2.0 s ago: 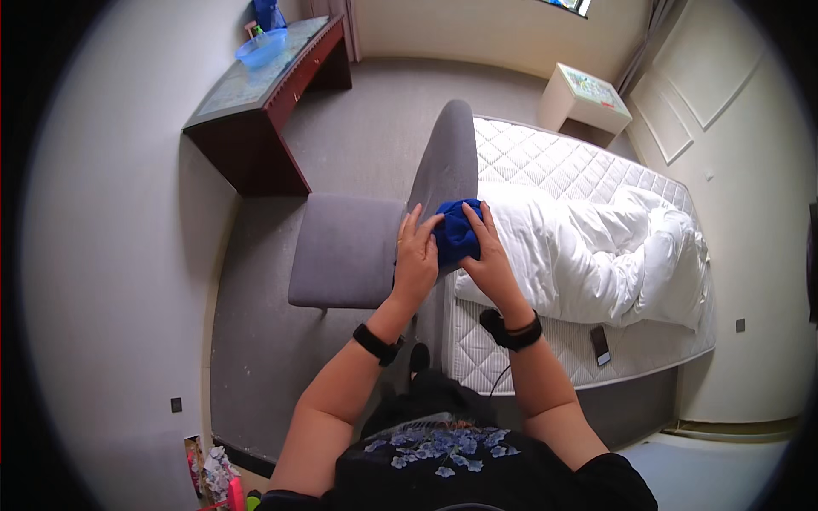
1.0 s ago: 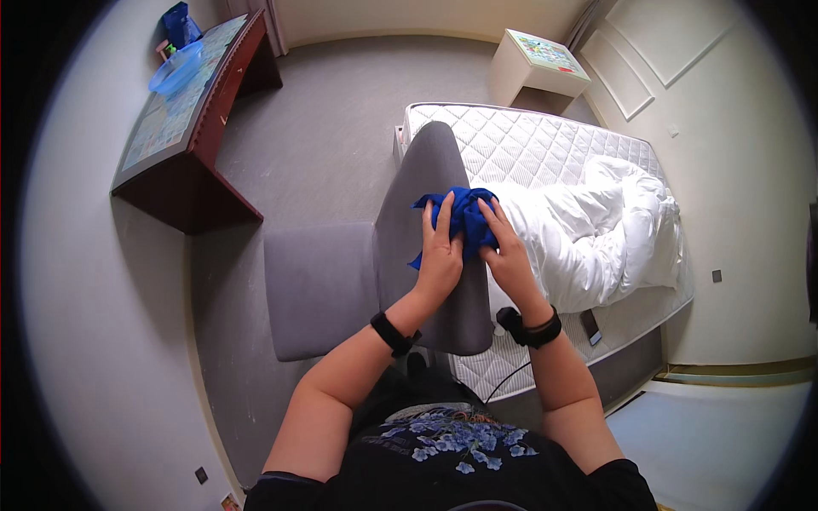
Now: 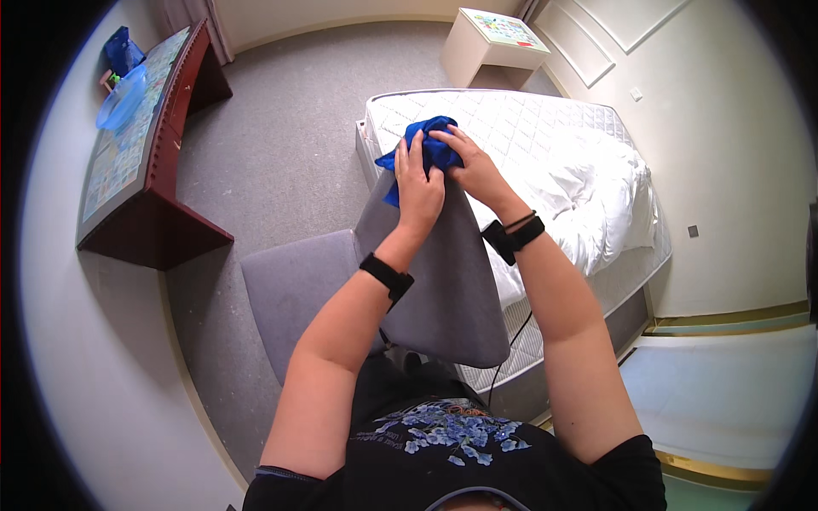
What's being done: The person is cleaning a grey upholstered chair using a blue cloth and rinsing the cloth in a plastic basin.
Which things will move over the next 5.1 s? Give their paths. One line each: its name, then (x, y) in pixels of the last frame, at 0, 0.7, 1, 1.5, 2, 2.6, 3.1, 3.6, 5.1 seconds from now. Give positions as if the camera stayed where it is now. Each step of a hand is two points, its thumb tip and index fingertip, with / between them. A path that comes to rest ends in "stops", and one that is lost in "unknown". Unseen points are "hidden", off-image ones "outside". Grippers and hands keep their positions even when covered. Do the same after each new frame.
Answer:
blue cloth: (428, 146) (476, 301) (481, 332) (476, 305) (451, 204) (431, 140) (436, 173) (467, 284) (431, 159)
left hand: (437, 169)/(422, 132) (478, 331)/(473, 295) (483, 360)/(479, 331) (470, 325)/(473, 293) (450, 228)/(443, 194) (433, 162)/(422, 127) (443, 200)/(428, 165) (469, 317)/(461, 281) (440, 178)/(433, 146)
right hand: (458, 170)/(439, 133) (497, 333)/(492, 299) (502, 363)/(498, 332) (510, 321)/(493, 289) (486, 221)/(461, 186) (462, 157)/(441, 124) (469, 192)/(449, 159) (502, 312)/(485, 282) (466, 177)/(446, 145)

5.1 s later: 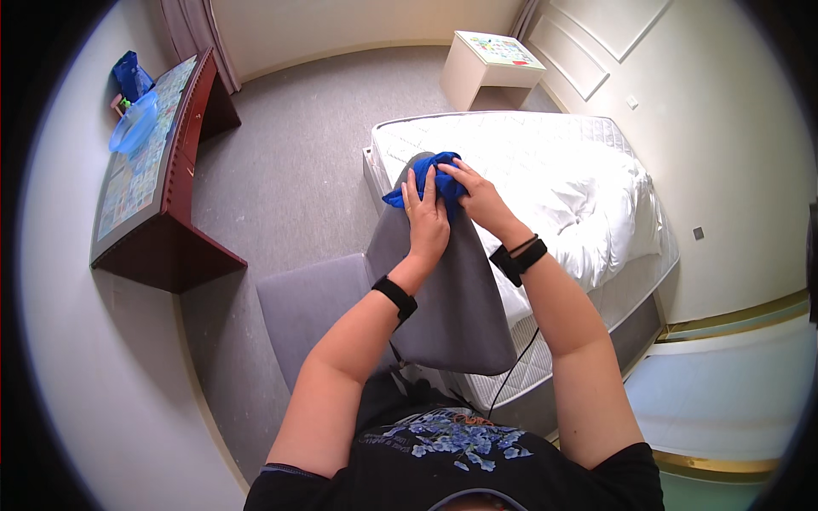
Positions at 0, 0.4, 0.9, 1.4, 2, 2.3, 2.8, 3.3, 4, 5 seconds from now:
blue cloth: (435, 180) (427, 160) (458, 249) (469, 329) (462, 337) (452, 338) (445, 338) (410, 333) (456, 301) (423, 301)
left hand: (444, 198)/(435, 168) (434, 178)/(424, 150) (461, 279)/(451, 246) (472, 355)/(460, 325) (432, 327)/(448, 309) (460, 338)/(449, 320) (467, 346)/(453, 321) (422, 326)/(413, 318) (483, 320)/(455, 291) (431, 305)/(423, 290)
right hand: (468, 196)/(447, 166) (460, 179)/(438, 148) (494, 272)/(470, 248) (499, 352)/(481, 336) (501, 344)/(482, 328) (496, 326)/(481, 314) (481, 328)/(474, 315) (482, 327)/(476, 318) (493, 322)/(488, 306) (487, 330)/(481, 318)

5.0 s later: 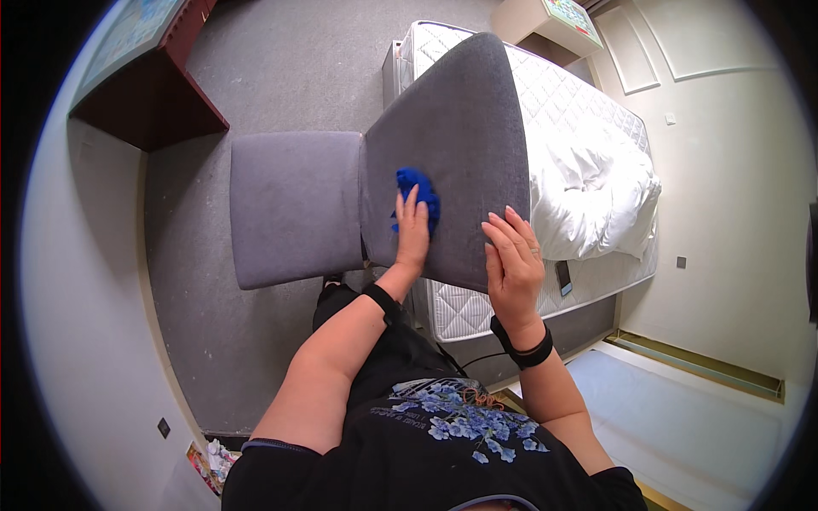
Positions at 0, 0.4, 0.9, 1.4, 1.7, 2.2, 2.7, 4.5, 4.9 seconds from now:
blue cloth: (417, 197) (477, 151) (472, 149) (414, 173) (413, 175) (466, 107) (404, 164) (441, 69) (402, 108)
left hand: (425, 204)/(419, 185) (508, 186)/(496, 148) (490, 179)/(481, 147) (423, 182)/(413, 165) (423, 178)/(415, 165) (489, 129)/(477, 98) (413, 166)/(403, 152) (455, 80)/(449, 62) (409, 109)/(402, 99)
right hand: (495, 244)/(494, 227) (501, 228)/(501, 209) (499, 234)/(492, 211) (494, 241)/(486, 219) (489, 235)/(486, 205) (482, 234)/(480, 198) (470, 241)/(478, 205) (414, 244)/(425, 209) (411, 251)/(414, 223)

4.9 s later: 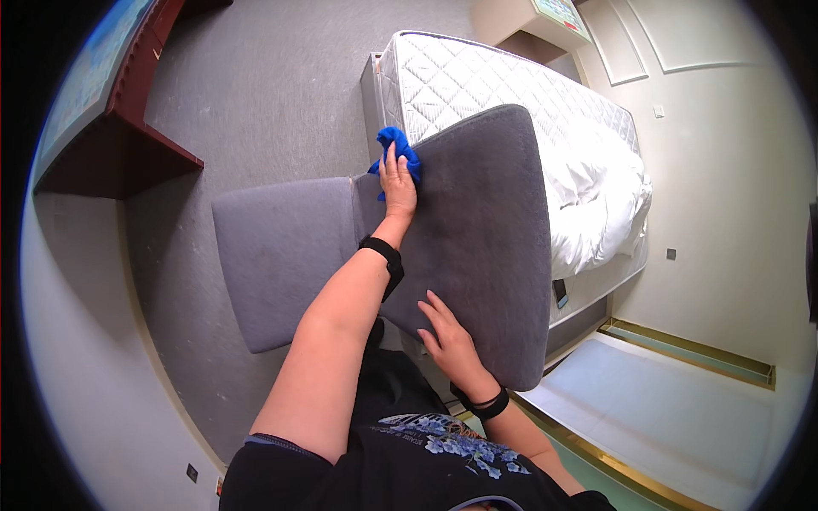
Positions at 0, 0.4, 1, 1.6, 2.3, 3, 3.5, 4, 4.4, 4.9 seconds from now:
blue cloth: (396, 155) (376, 174) (393, 201) (424, 237) (391, 241) (397, 265) (386, 284) (409, 308) (379, 295) (390, 212)
left hand: (406, 157)/(395, 143) (386, 174)/(376, 166) (407, 210)/(393, 191) (436, 255)/(431, 229) (405, 249)/(393, 232) (411, 274)/(401, 255) (397, 289)/(388, 276) (423, 320)/(411, 300) (387, 297)/(380, 290) (403, 213)/(391, 197)
right hand: (429, 331)/(429, 303) (426, 335)/(425, 309) (420, 343)/(418, 318) (420, 347)/(415, 332) (428, 354)/(425, 333) (437, 361)/(432, 344) (446, 362)/(440, 350) (447, 363)/(438, 350) (423, 354)/(413, 337) (414, 336)/(406, 319)

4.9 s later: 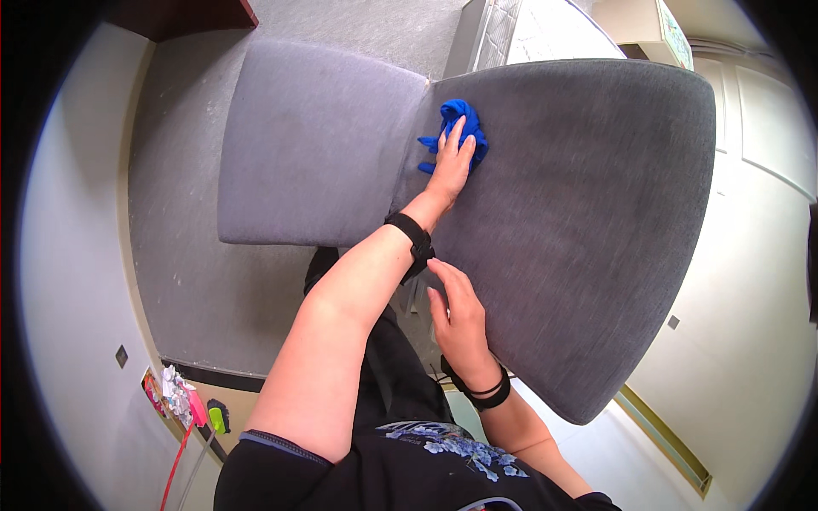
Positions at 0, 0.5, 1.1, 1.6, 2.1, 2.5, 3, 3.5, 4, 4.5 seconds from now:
blue cloth: (459, 133) (418, 180) (446, 80) (419, 159) (393, 237) (407, 255) (511, 329) (561, 337) (562, 330) (454, 293)
grey upholstered chair: (447, 179) (447, 179) (447, 179) (447, 179) (447, 179) (447, 179) (447, 179) (447, 179) (448, 164) (389, 79)
left hand: (476, 139)/(466, 117) (437, 180)/(425, 165) (456, 81)/(449, 70) (428, 169)/(420, 152) (399, 236)/(395, 226) (405, 246)/(424, 234) (496, 322)/(523, 313) (541, 379)/(533, 355) (572, 310)/(596, 245) (481, 260)/(516, 141)

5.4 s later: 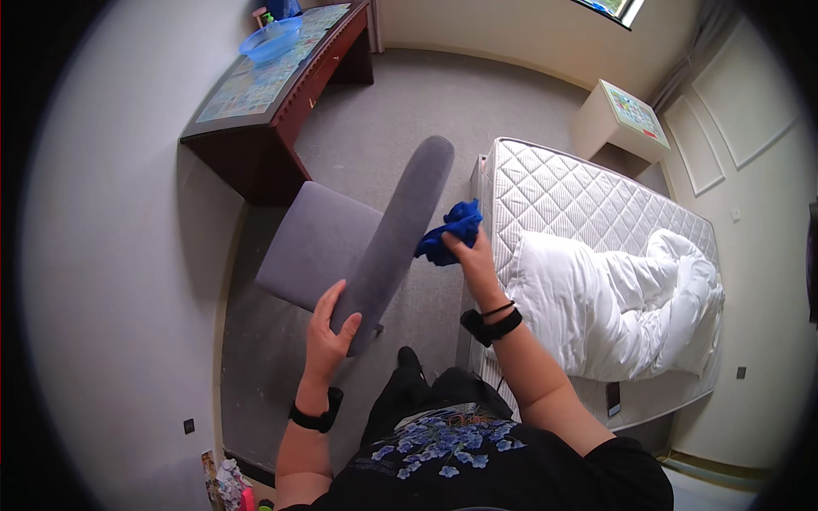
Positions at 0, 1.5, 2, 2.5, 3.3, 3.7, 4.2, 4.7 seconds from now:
blue cloth: (452, 233) (440, 163) (459, 174) (497, 135) (453, 104) (434, 106) (421, 167) (436, 128)
grey upholstered chair: (368, 245) (410, 215) stops
left hand: (365, 316)/(346, 286) (468, 196)/(468, 168) (468, 182)/(460, 165) (496, 139)/(485, 130) (450, 120)/(458, 99) (449, 134)/(455, 113) (436, 183)/(435, 173) (444, 155)/(446, 128)
right hand: (449, 235)/(458, 218) (446, 184)/(442, 156) (469, 193)/(457, 160) (540, 96)/(508, 79) (460, 106)/(461, 87) (445, 125)/(446, 107) (427, 180)/(425, 167) (450, 147)/(441, 127)

